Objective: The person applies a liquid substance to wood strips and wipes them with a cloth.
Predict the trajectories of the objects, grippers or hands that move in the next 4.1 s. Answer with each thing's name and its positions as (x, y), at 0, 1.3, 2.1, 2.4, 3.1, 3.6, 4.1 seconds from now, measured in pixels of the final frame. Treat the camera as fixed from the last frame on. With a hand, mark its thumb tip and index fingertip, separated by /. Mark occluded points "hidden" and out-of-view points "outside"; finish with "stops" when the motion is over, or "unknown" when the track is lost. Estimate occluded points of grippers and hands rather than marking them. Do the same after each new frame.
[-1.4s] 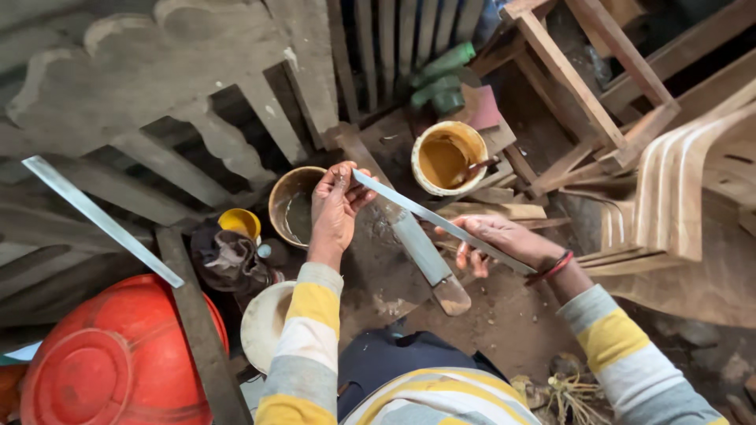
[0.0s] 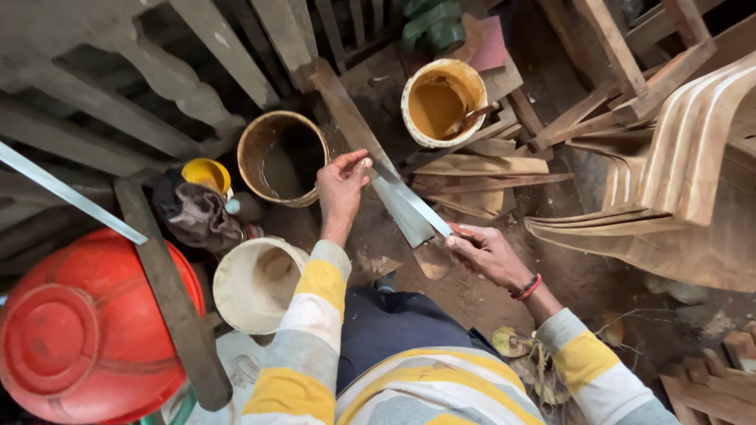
long flat steel blade: (425, 213) (447, 206) (417, 208) (418, 209) (409, 212) stops
left hand: (369, 161)/(365, 151) (379, 181)/(394, 186) (383, 197)/(376, 173) (383, 199)/(374, 175) (393, 200)/(368, 167) (389, 203)/(371, 169) (375, 199)/(373, 176)
right hand: (450, 242)/(440, 227) (464, 225)/(453, 223) (441, 242)/(440, 214) (443, 243)/(439, 215) (438, 251)/(433, 222) stops

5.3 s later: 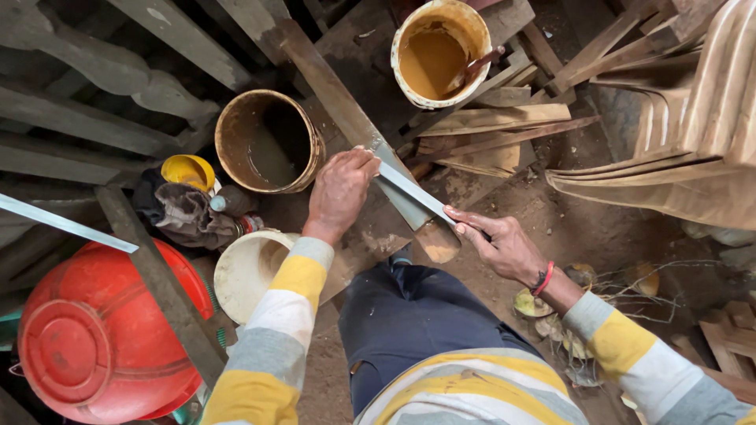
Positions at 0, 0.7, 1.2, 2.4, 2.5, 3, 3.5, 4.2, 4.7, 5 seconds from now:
long flat steel blade: (418, 195) (450, 235) (420, 189) (409, 184) (440, 232) (407, 200) (374, 179) (373, 177) (360, 151) (446, 264)
left hand: (371, 173)/(376, 164) (402, 217)/(411, 197) (368, 172)/(374, 168) (362, 161)/(366, 161) (381, 209)/(385, 200) (360, 175)/(368, 171) (326, 153)/(329, 148) (331, 155)/(334, 157) (320, 126)/(320, 126) (390, 242)/(397, 223)
right hand: (459, 229)/(449, 210) (499, 272)/(486, 249) (470, 230)/(456, 211) (458, 220)/(447, 212) (479, 262)/(467, 248) (452, 232)/(443, 233) (413, 208)/(402, 193) (421, 215)/(411, 207) (404, 182)/(395, 170) (492, 297)/(476, 276)

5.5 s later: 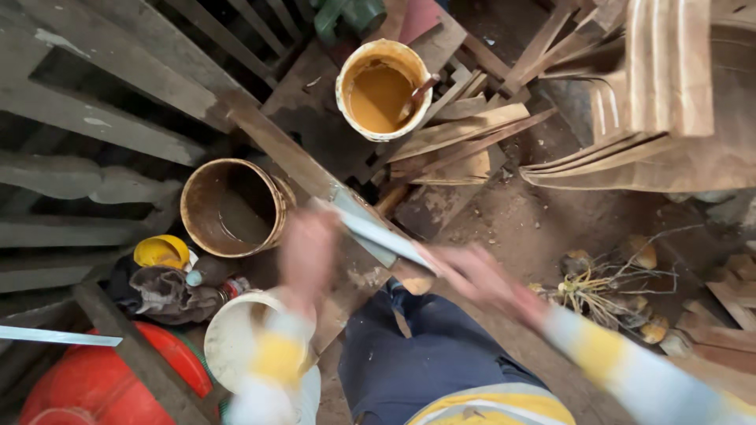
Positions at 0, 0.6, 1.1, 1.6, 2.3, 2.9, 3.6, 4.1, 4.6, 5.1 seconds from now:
long flat steel blade: (380, 235) (352, 202) (331, 166) (368, 200) (340, 182) (362, 187) (339, 179) (386, 221) (432, 267) (337, 156)
left hand: (330, 225)/(332, 218) (299, 190)/(304, 188) (290, 151)/(291, 150) (317, 193)/(323, 184) (294, 170)/(297, 167) (312, 183)/(322, 177) (295, 167)/(295, 169) (339, 221)/(342, 211) (371, 258)/(372, 244) (288, 146)/(281, 139)
right hand: (437, 267)/(423, 256) (403, 227)/(388, 210) (372, 186)/(365, 173) (425, 226)/(413, 214) (390, 207)/(379, 193) (417, 217)/(406, 208) (388, 202)/(380, 188) (447, 250)/(432, 237) (486, 288)/(467, 270) (392, 195)/(384, 175)

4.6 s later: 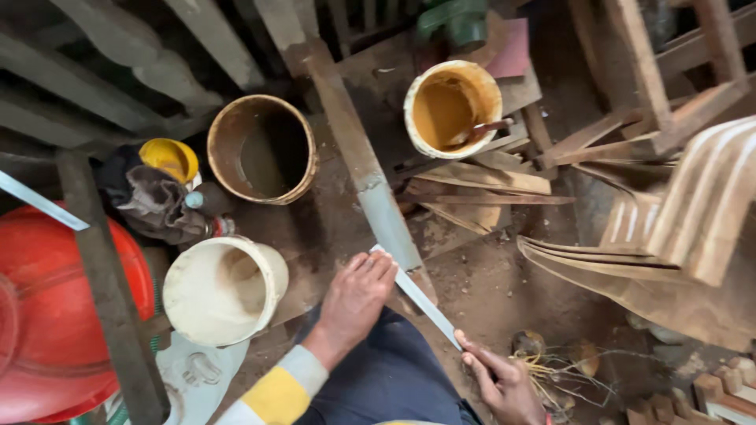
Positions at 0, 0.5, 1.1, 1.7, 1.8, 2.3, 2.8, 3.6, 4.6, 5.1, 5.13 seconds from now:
long flat steel blade: (423, 302) (388, 162) (429, 231) (415, 238) (417, 241) (409, 243) (409, 245) (388, 206) (390, 206) (405, 280) (399, 261)
left hand: (371, 270)/(378, 257) (348, 132)/(345, 122) (423, 227)/(440, 219) (380, 204)/(398, 192) (382, 203)/(395, 191) (383, 199)/(388, 191) (386, 199)/(388, 190) (360, 158)/(365, 158) (355, 150)/(369, 154) (372, 224)/(382, 228) (367, 200)/(379, 203)
right hand: (463, 343)/(451, 319) (422, 221)/(420, 199) (490, 267)/(504, 237) (451, 290)/(454, 284) (450, 291)/(453, 284) (438, 297)/(428, 259) (435, 297)/(425, 260) (421, 268)/(409, 226) (420, 259)/(408, 221) (438, 350)/(427, 295) (431, 326)/(421, 275)

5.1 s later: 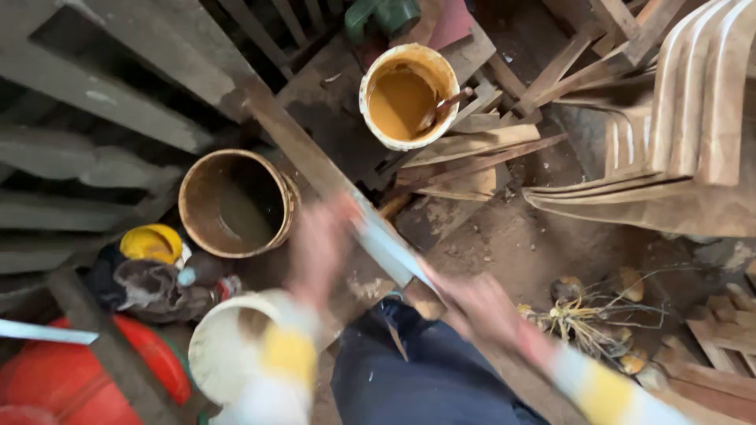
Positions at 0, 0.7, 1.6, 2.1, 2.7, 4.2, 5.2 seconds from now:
long flat steel blade: (396, 249) (387, 226) (363, 198) (345, 180) (363, 182) (397, 231) (376, 199)
left hand: (341, 200)/(355, 199) (341, 191)/(356, 186) (313, 156)/(322, 154) (303, 145)/(310, 135) (321, 147)/(332, 139) (343, 189)/(360, 190) (329, 164)/(329, 154)
right hand: (449, 302)/(422, 255) (439, 281)/(415, 241) (411, 247)/(388, 210) (390, 223)/(368, 190) (414, 228)/(387, 195) (454, 281)/(426, 244) (428, 247)/(402, 217)

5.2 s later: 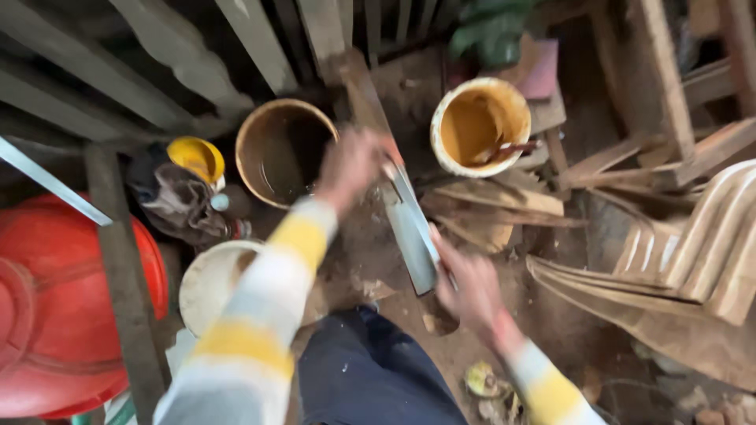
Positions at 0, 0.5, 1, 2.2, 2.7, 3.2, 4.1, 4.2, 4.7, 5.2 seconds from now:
long flat steel blade: (415, 213) (368, 185) (279, 167) hidden (247, 137) (240, 141) (252, 123) (233, 117) (200, 106) (230, 131)
left hand: (384, 164)/(387, 155) (335, 123)/(344, 116) (264, 176)/(256, 167) (226, 125)/(229, 115) (257, 140)/(254, 132) (268, 153)/(264, 143) (269, 135)/(262, 119) (242, 125)/(240, 117) (206, 109)/(208, 112) (244, 132)/(240, 116)
right hand: (445, 275)/(434, 238) (380, 221)/(382, 181) (301, 167)/(291, 170) (293, 103)/(283, 112) (235, 106)/(236, 109) (212, 122)/(213, 117) (222, 96)/(247, 94) (274, 97)/(274, 108) (319, 146)/(316, 150) (236, 99)/(231, 104)

